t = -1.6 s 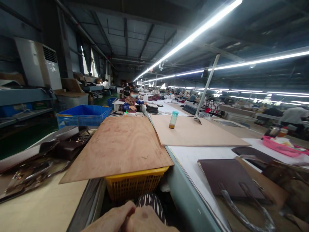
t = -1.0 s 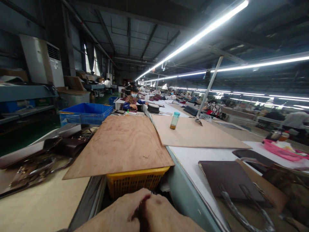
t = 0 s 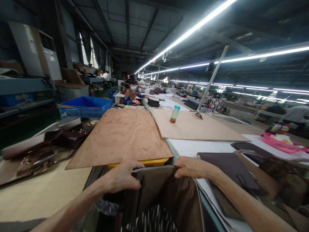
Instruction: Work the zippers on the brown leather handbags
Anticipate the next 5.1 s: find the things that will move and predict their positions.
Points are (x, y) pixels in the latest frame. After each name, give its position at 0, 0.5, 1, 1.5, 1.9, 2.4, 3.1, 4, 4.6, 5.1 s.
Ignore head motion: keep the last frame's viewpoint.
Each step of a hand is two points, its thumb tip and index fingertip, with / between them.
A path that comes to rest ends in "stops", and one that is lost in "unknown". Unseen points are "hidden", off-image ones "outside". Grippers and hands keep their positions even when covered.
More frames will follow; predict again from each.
dark brown leather handbag: (162, 203) (139, 229) (140, 231) outside outside outside outside outside outside outside
left hand: (138, 188)/(145, 181) (123, 214)/(132, 200) (129, 206)/(136, 194) (153, 213)/(156, 204) (153, 212)/(154, 209) (154, 206)/(156, 207) (153, 205)/(154, 208) (136, 199)/(138, 202) (137, 202)/(138, 203) (129, 203)/(134, 197)
right hand: (180, 178)/(183, 181) (171, 220)/(176, 220) (168, 217)/(174, 220) (165, 218)/(172, 225) (161, 209)/(158, 213) (160, 209)/(167, 220) (159, 207)/(168, 216) (153, 202)/(159, 212) (150, 202)/(157, 210) (145, 200)/(154, 206)

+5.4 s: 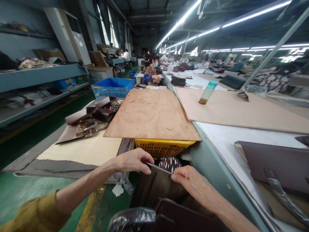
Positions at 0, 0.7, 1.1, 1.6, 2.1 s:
dark brown leather handbag: (167, 205) (164, 207) (165, 207) (165, 213) (175, 209)
left hand: (149, 174)/(154, 170) (153, 177)/(155, 175) (154, 177)/(157, 178) (158, 184)/(158, 186) (157, 181)/(156, 186)
right hand: (173, 176)/(184, 186) (169, 178)/(178, 189) (160, 174)/(167, 186) (161, 177)/(162, 186) (184, 181)/(195, 195)

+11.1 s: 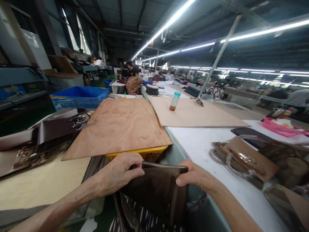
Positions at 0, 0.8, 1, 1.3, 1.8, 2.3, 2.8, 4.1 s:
dark brown leather handbag: (154, 198) (151, 203) (151, 206) (150, 210) (148, 213) (146, 214) (147, 216) (143, 220)
left hand: (143, 170)/(136, 176) (141, 175)/(135, 179) (142, 177)/(137, 182) (143, 182)/(138, 189) (139, 187)/(133, 191) (136, 184)/(132, 189) (134, 180)/(132, 186) (137, 184)/(134, 193)
right hand: (177, 183)/(178, 185) (174, 176)/(174, 185) (174, 178)/(172, 183) (175, 183)/(172, 184) (171, 185)/(170, 191) (169, 184)/(169, 194) (170, 184)/(170, 197) (164, 185)/(165, 190)

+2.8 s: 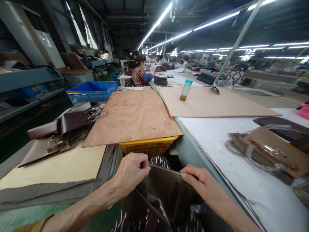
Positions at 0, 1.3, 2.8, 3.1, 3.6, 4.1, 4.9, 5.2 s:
dark brown leather handbag: (159, 200) (155, 203) (147, 197) (147, 198) (148, 196) stops
left hand: (145, 167)/(143, 172) (148, 170)/(145, 178) (138, 175)/(142, 164) (134, 172)/(137, 176) (133, 166)/(132, 173) (132, 164)/(130, 171) (136, 162)/(143, 166) (137, 162)/(143, 165)
right hand: (182, 173)/(182, 184) (175, 173)/(176, 178) (157, 166)/(158, 172) (158, 165)/(158, 170) (157, 164)/(158, 170) (157, 164)/(156, 167) (152, 163)/(150, 166) (150, 162)/(151, 168)

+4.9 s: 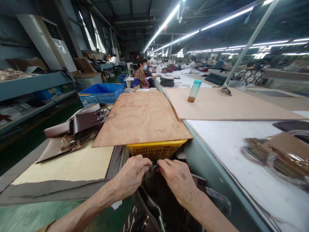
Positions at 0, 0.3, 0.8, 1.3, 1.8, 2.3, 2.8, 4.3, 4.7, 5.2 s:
dark brown leather handbag: (162, 201) (161, 202) (160, 204) (153, 206) (153, 203) (187, 196) (169, 213) (165, 214) (164, 215) (162, 215)
left hand: (147, 166)/(153, 170) (147, 166)/(153, 169) (145, 168)/(150, 169) (143, 168)/(146, 169) (143, 164)/(144, 158) (159, 193)/(157, 166) (138, 207)/(147, 194) (167, 178)/(163, 182) (167, 180)/(161, 181) (166, 182)/(166, 171)
right hand: (162, 167)/(160, 170) (160, 166)/(161, 173) (154, 171)/(152, 172) (148, 172)/(148, 171) (159, 165)/(160, 171) (191, 156)/(198, 165) (188, 184)/(199, 190) (176, 179)/(177, 180) (174, 176)/(177, 184) (168, 175)/(167, 180)

